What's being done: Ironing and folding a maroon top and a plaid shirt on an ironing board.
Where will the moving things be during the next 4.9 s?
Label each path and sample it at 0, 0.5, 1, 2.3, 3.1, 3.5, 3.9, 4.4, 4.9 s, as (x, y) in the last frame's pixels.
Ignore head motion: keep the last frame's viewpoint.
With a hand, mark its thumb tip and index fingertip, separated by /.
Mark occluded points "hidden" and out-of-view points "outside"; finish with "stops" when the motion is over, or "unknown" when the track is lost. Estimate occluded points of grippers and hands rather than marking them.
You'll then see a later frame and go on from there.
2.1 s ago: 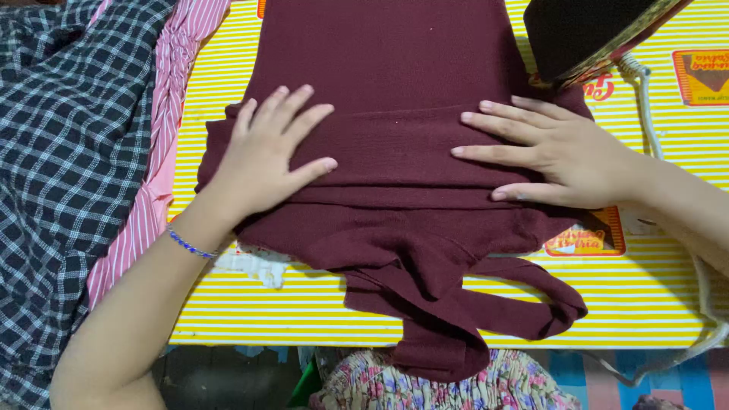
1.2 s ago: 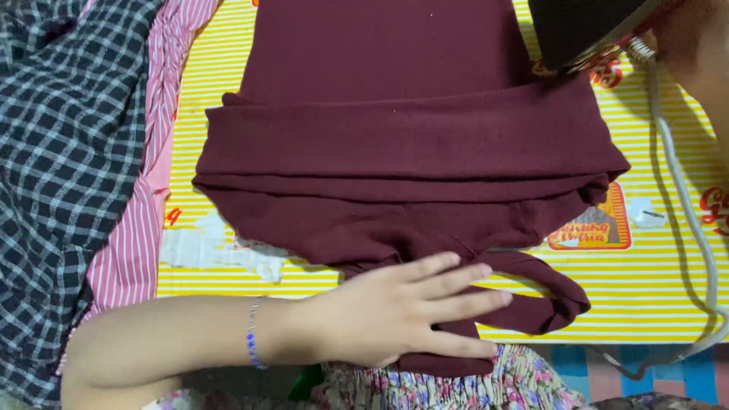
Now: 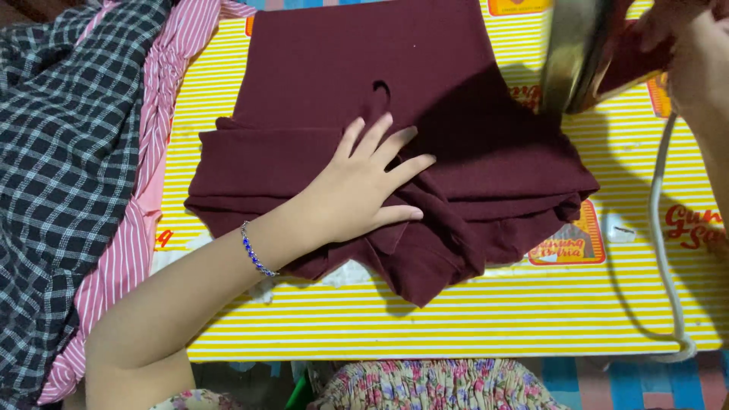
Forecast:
maroon top: (387, 148) (380, 146) (378, 146) (377, 144) (377, 147) (377, 147) (377, 147) (386, 172) (372, 171)
red clothes iron: (592, 51) (488, 138) (489, 159) (462, 156) (466, 153) (473, 141) (452, 115) (295, 159) (336, 145)
left hand: (418, 212)/(427, 155) (368, 150)/(369, 124) (354, 157)/(349, 143) (356, 159)/(358, 133) (357, 162)/(361, 134) (335, 141)/(321, 104) (231, 100)/(215, 114) (244, 131)/(223, 128) (243, 133)/(218, 121)
right hand: (665, 15)/(648, 35) (496, 111)/(535, 79) (505, 125)/(505, 95) (456, 111)/(485, 103) (460, 111)/(500, 99) (476, 114)/(494, 91) (480, 76)/(510, 44) (284, 124)/(295, 101) (339, 104)/(357, 78)

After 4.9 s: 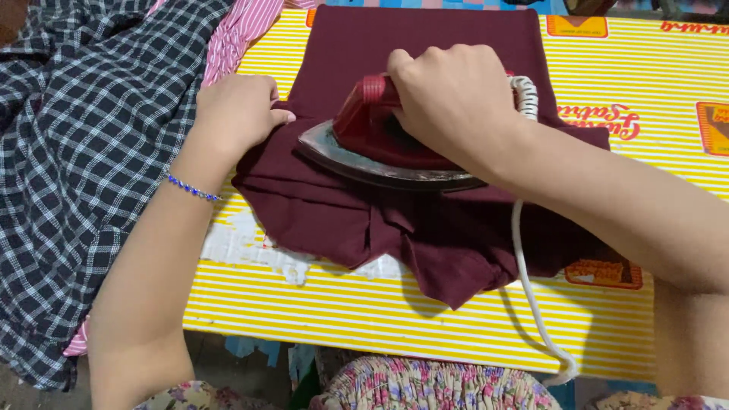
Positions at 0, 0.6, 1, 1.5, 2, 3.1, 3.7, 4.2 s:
maroon top: (416, 171) (424, 153) (426, 147) (429, 150) (433, 149) (444, 145) (430, 151) (428, 155)
red clothes iron: (399, 139) (554, 126) (685, 55) (685, 51) (669, 48) stops
left hand: (294, 121)/(271, 106) (297, 134)/(273, 122) (365, 127)/(357, 88) (381, 157)/(403, 129) (389, 126)/(390, 119) (433, 68)/(421, 104) (442, 126)/(457, 102) (415, 105)/(434, 82)
right hand: (398, 101)/(421, 78) (554, 95)/(597, 75) (717, 13)/(717, 6) outside (723, 104)/outside (436, 102)/(442, 93) outside (468, 89)/(449, 61)

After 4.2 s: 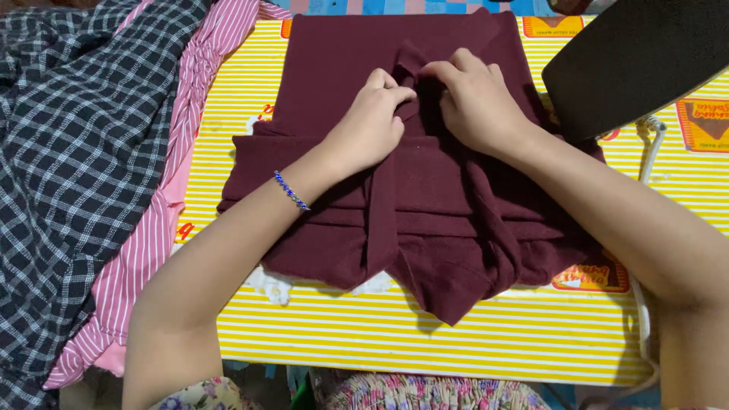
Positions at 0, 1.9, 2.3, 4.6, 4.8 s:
maroon top: (410, 165) (434, 160) (434, 155) (445, 161) (440, 164)
left hand: (395, 116)/(412, 93) (331, 15)/(312, 4) (333, 1)/(322, 16) unknown
right hand: (446, 99)/(426, 72) (325, 250)/(296, 237) (341, 248)/(311, 235) (410, 239)/(405, 225) (425, 246)/(411, 222)

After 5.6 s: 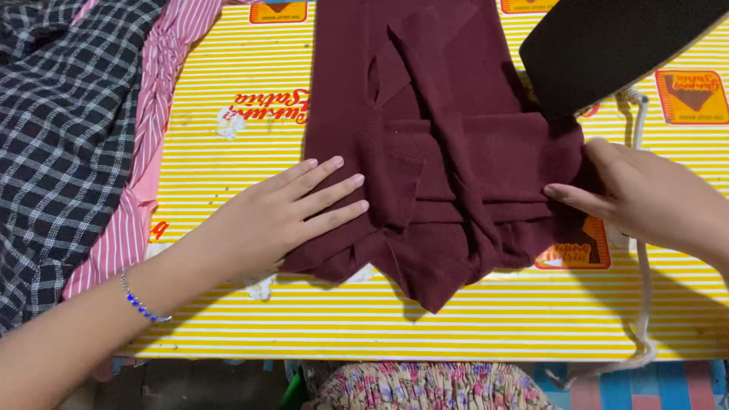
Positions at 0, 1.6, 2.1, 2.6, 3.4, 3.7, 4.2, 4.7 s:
maroon top: (427, 159) (405, 173) (403, 164) (389, 166) (389, 164) (385, 171) (389, 165) (389, 181)
left hand: (299, 233)/(365, 200) outside unknown
right hand: (555, 196)/(599, 175) (409, 281)/(376, 266) (409, 300)/(375, 280) (424, 246)/(398, 208) (414, 231)/(389, 182) (391, 231)/(380, 158) (480, 274)/(431, 217) (460, 288)/(426, 258)

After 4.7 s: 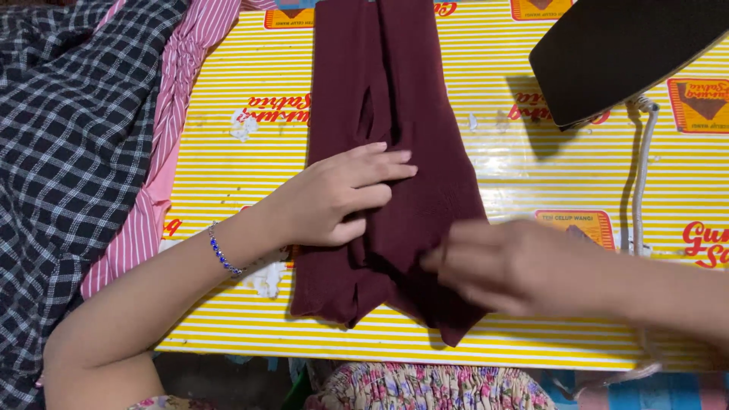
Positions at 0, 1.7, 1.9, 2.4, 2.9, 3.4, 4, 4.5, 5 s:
maroon top: (393, 182) (369, 159) stops
red clothes iron: (617, 55) hidden (406, 195) (388, 219) (394, 227) (406, 227) (394, 233) (400, 243) (389, 239)
left hand: (366, 221)/(376, 202) (325, 124)/(373, 100) (304, 92)/(377, 108) (310, 98)/(377, 118) (311, 98)/(374, 118) (322, 103)/(376, 121) (333, 115)/(372, 122) (372, 185)/(396, 149) (371, 181)/(395, 148)

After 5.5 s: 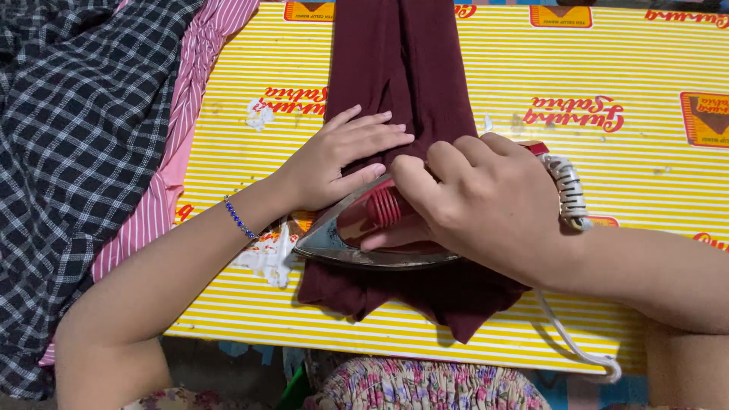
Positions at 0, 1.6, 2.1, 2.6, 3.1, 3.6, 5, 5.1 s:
maroon top: (399, 150) (399, 150) (399, 150) (399, 150) (404, 170) (420, 177) (432, 203) (417, 210)
red clothes iron: (404, 222) hidden hidden (660, 58) stops
left hand: (382, 174)/(407, 139) (383, 172)/(406, 141) (383, 173)/(407, 143) (387, 169)/(410, 139) (313, 164)/(388, 135) (344, 200)/(423, 170) (354, 124)/(371, 108) (335, 170)/(338, 160)

